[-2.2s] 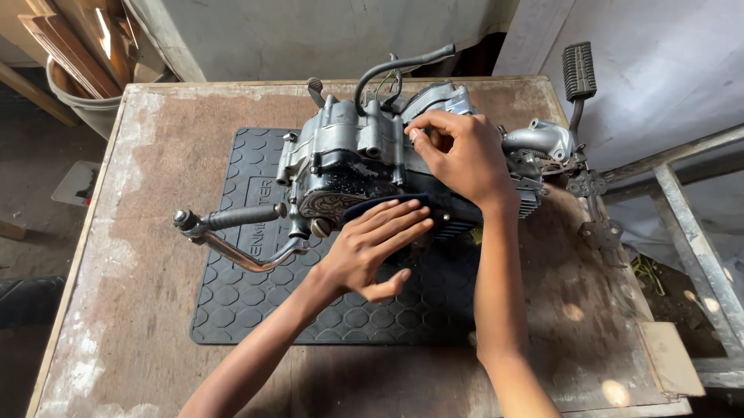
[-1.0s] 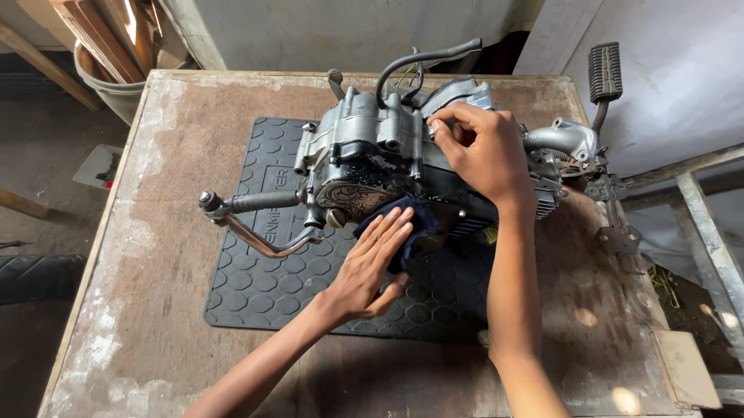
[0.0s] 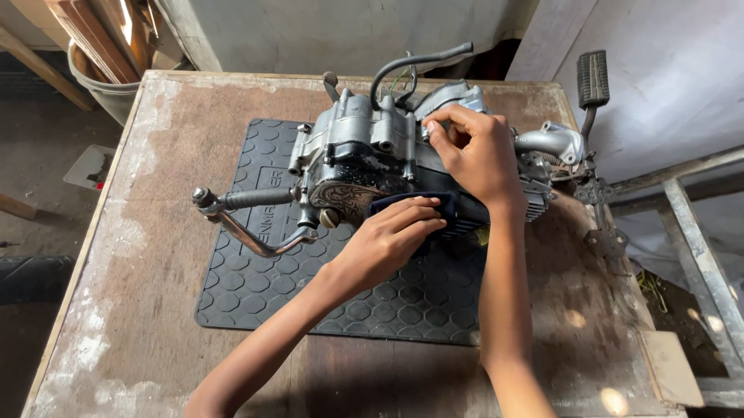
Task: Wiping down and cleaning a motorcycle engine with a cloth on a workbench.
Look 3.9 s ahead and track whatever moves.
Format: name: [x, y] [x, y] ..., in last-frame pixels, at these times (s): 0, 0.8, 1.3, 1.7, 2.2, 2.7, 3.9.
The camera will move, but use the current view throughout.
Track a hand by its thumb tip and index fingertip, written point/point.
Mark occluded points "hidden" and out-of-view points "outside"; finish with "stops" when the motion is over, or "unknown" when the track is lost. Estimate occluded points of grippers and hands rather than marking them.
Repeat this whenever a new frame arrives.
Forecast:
dark blue cloth: [410, 214] [425, 208] [428, 210] [398, 224] [423, 210] [417, 209] [408, 225]
left hand: [433, 225]/[443, 221] [428, 246]/[437, 210] [433, 247]/[440, 213] [408, 267]/[407, 230] [428, 255]/[436, 211] [422, 251]/[430, 208] [418, 265]/[427, 225]

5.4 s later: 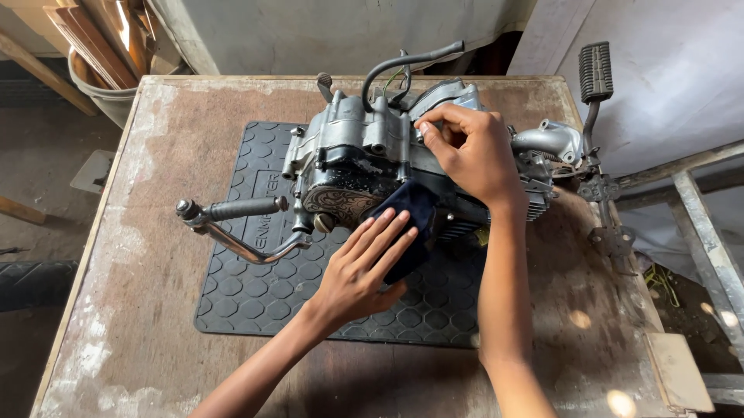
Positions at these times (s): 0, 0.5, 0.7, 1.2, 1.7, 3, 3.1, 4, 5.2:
dark blue cloth: [401, 229] [409, 219] [398, 233] [412, 221] [421, 214] [423, 210] stops
left hand: [409, 271]/[418, 227] [415, 265]/[422, 217] [404, 275]/[412, 230] [410, 267]/[418, 224] [426, 260]/[436, 211] [438, 245]/[442, 203] [445, 236]/[447, 197] [435, 252]/[441, 217] [444, 248]/[454, 198]

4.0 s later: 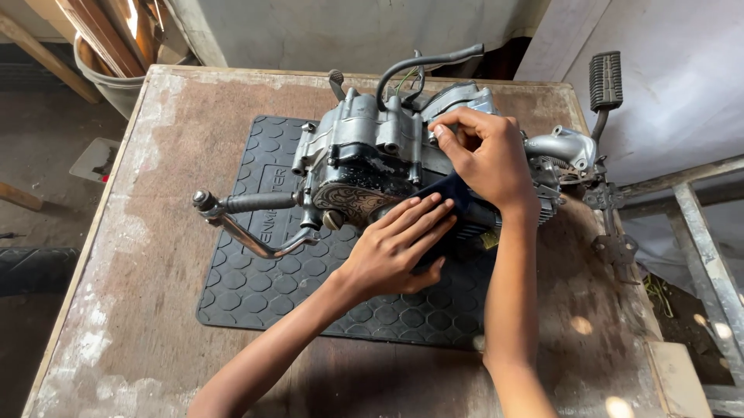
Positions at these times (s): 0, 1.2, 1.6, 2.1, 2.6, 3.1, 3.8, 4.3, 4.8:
dark blue cloth: [437, 214] [440, 210] [423, 218] [447, 212] [438, 220] [445, 215] [435, 219] [430, 220] [420, 228]
left hand: [446, 253]/[453, 218] [455, 249]/[468, 200] [425, 267]/[445, 230] [450, 249]/[461, 211] [439, 262]/[454, 228] [442, 254]/[460, 226] [434, 262]/[450, 226] [425, 263]/[442, 227] [410, 279]/[427, 239]

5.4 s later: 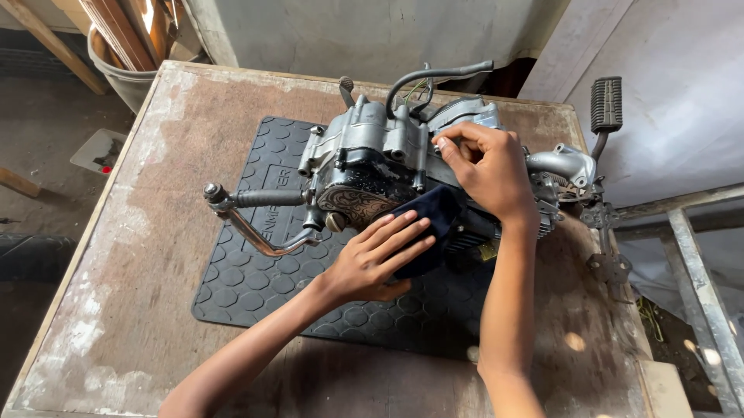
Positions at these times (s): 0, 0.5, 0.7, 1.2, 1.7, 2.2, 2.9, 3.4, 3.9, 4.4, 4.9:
dark blue cloth: [423, 230] [434, 223] [431, 225] [428, 224] [436, 222] [421, 224] [416, 226] [424, 225] [432, 223] [410, 233] [430, 221]
left hand: [416, 277]/[432, 239] [428, 264]/[447, 232] [416, 271]/[437, 233] [421, 267]/[439, 232] [432, 260]/[448, 227] [418, 266]/[428, 230] [415, 267]/[425, 230] [421, 265]/[435, 231] [443, 259]/[449, 227] [407, 276]/[419, 241] [435, 258]/[448, 224]

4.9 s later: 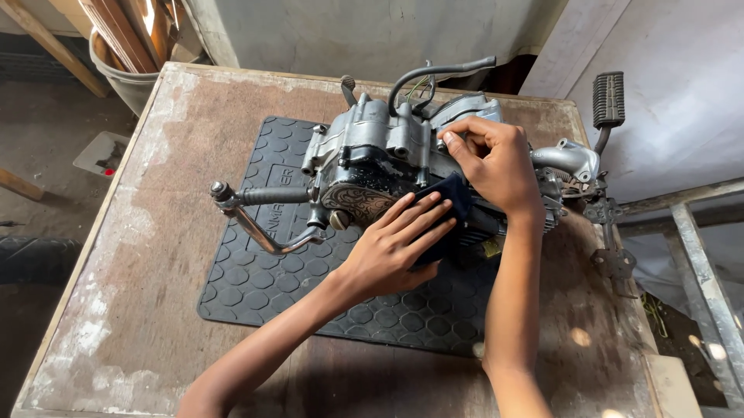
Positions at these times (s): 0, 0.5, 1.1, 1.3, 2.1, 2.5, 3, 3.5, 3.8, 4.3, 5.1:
dark blue cloth: [435, 217] [433, 219] [418, 227] [428, 215] [431, 220] [427, 226] [435, 218] [397, 233] [439, 215] [395, 236] [397, 235]
left hand: [441, 254]/[453, 220] [441, 262]/[452, 220] [410, 266]/[428, 233] [437, 269]/[446, 217] [437, 270]/[445, 223] [419, 268]/[435, 228] [435, 266]/[449, 219] [397, 282]/[401, 238] [448, 259]/[462, 209] [400, 279]/[401, 243] [390, 272]/[402, 246]

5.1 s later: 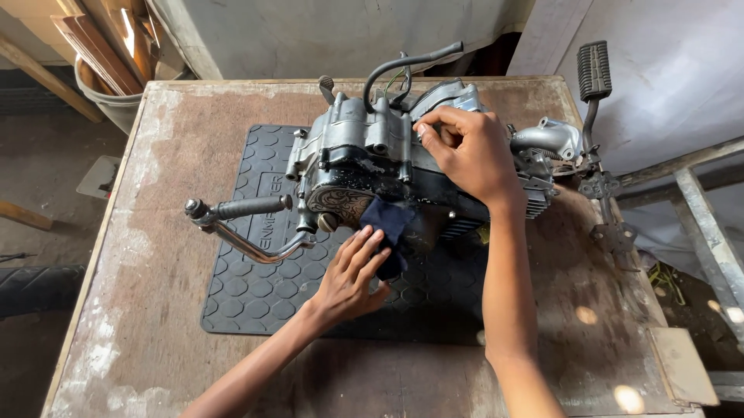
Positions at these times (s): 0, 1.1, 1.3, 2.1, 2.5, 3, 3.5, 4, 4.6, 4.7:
dark blue cloth: [387, 235] [419, 219] [400, 223] [399, 224] [412, 217] [416, 223] [422, 225] [419, 231] [394, 227] [400, 227]
left hand: [384, 272]/[391, 245] [440, 261]/[460, 232] [411, 271]/[430, 236] [409, 271]/[430, 234] [434, 269]/[449, 230] [428, 274]/[446, 240] [443, 268]/[467, 236] [399, 238]/[430, 228] [423, 274]/[426, 234] [429, 279]/[430, 234]

